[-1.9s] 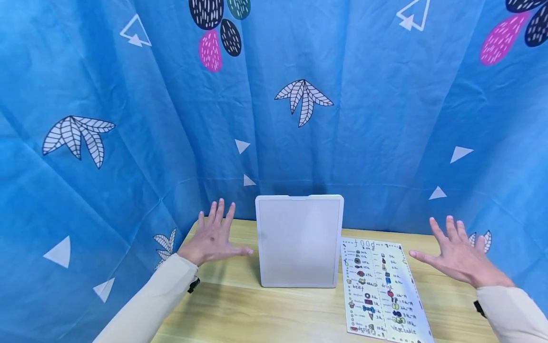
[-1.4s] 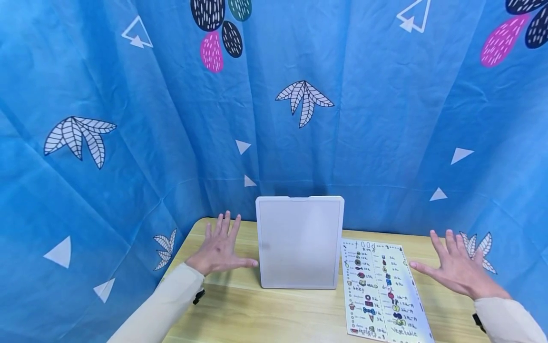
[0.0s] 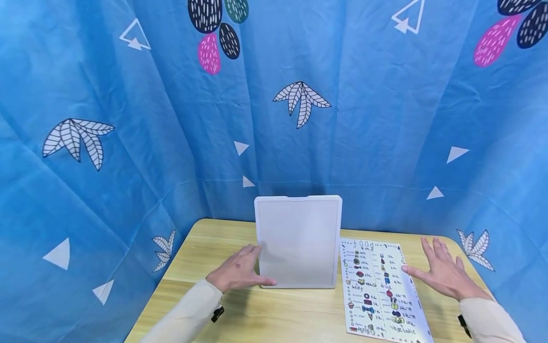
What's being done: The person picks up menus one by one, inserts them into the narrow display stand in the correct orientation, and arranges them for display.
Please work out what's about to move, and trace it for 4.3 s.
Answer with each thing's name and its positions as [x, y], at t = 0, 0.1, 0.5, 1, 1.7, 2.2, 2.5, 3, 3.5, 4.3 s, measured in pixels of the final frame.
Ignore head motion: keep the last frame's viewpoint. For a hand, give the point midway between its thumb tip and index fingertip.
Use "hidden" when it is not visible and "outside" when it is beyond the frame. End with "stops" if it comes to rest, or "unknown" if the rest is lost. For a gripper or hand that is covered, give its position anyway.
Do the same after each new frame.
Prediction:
left hand: [264, 262] [265, 262] [276, 265] [290, 268] [307, 274] [320, 281] [328, 286] [337, 290] [341, 292] [349, 298]
right hand: [414, 251] [413, 251] [413, 253] [413, 254] [412, 255] [411, 256] [412, 260] [409, 264] [406, 266] [406, 273]

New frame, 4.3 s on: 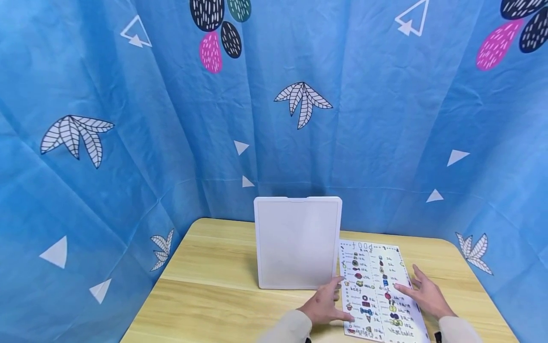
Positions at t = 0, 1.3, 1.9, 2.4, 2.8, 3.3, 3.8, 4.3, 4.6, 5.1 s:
hand-drawn food menu sheet: [378, 289] [381, 277] [380, 271] [379, 264] [377, 259] [378, 253] [379, 248] [379, 241] [379, 238] [377, 228]
left hand: [347, 299] [345, 296] [338, 289] [336, 281] [333, 276] [332, 270] [330, 264] [328, 258] [327, 256] [325, 246]
right hand: [404, 275] [416, 275] [410, 272] [412, 266] [413, 262] [413, 258] [413, 253] [414, 248] [414, 245] [414, 235]

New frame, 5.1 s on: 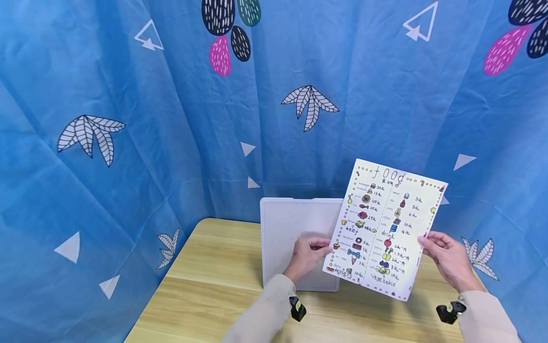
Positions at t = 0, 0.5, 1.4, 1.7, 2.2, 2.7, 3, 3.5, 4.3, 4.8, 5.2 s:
hand-drawn food menu sheet: [383, 231] [376, 221] [351, 207] [345, 201] [338, 191] [328, 173] [324, 164] [322, 155] [317, 142] [313, 130] [310, 125]
left hand: [330, 248] [322, 239] [298, 226] [292, 219] [284, 210] [272, 195] [267, 188] [265, 179] [262, 168] [258, 158] [255, 153]
right hand: [420, 238] [413, 227] [387, 217] [381, 211] [372, 202] [359, 186] [354, 178] [349, 176] [340, 181] [336, 170] [331, 166]

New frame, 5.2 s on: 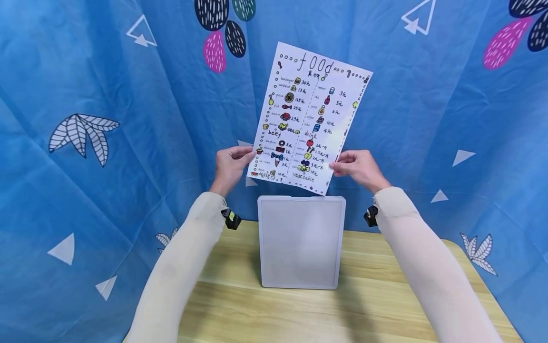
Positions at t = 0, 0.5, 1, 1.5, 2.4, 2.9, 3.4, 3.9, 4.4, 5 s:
hand-drawn food menu sheet: [307, 122] [303, 122] [301, 124] [302, 130] [308, 137] [311, 138] [310, 141] [309, 143] [305, 145] [304, 147]
left hand: [251, 151] [246, 149] [245, 152] [247, 157] [255, 166] [258, 168] [261, 172] [261, 175] [260, 181] [260, 183]
right hand: [329, 163] [322, 165] [320, 168] [324, 173] [333, 176] [336, 176] stops

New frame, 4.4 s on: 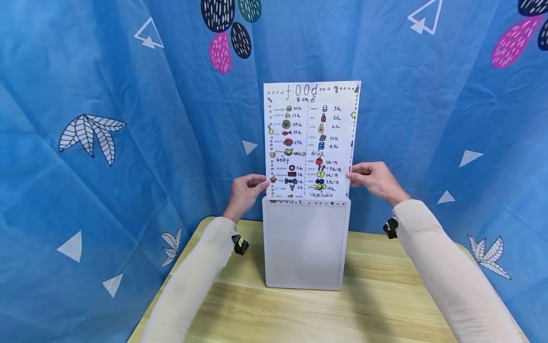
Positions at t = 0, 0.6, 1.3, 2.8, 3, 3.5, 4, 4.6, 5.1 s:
hand-drawn food menu sheet: [310, 146] [308, 147] [307, 149] [308, 156] [309, 156] [309, 160] [308, 163] [308, 167] [307, 169]
left hand: [265, 181] [265, 183] [263, 169] [263, 174] [264, 174] [264, 178] [264, 180] [264, 183] [264, 175]
right hand: [343, 175] [343, 174] [342, 173] [348, 124] [348, 124] [347, 129] [346, 131] [346, 135] [345, 136]

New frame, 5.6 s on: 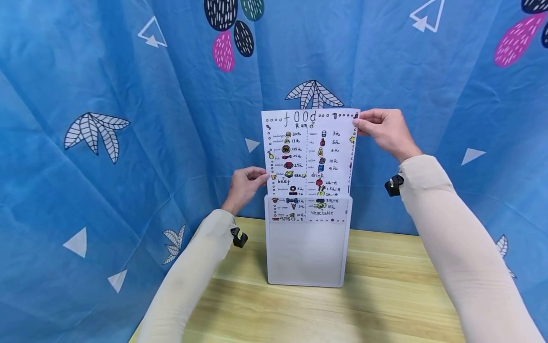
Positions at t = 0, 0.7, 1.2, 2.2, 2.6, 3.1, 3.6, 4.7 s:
hand-drawn food menu sheet: [309, 170] [310, 174] [308, 178] [308, 183] [308, 185] [308, 187] [307, 190] [307, 195]
right hand: [350, 121] [351, 127] [350, 131] [349, 138] [348, 140] [349, 143] [348, 146] [347, 151]

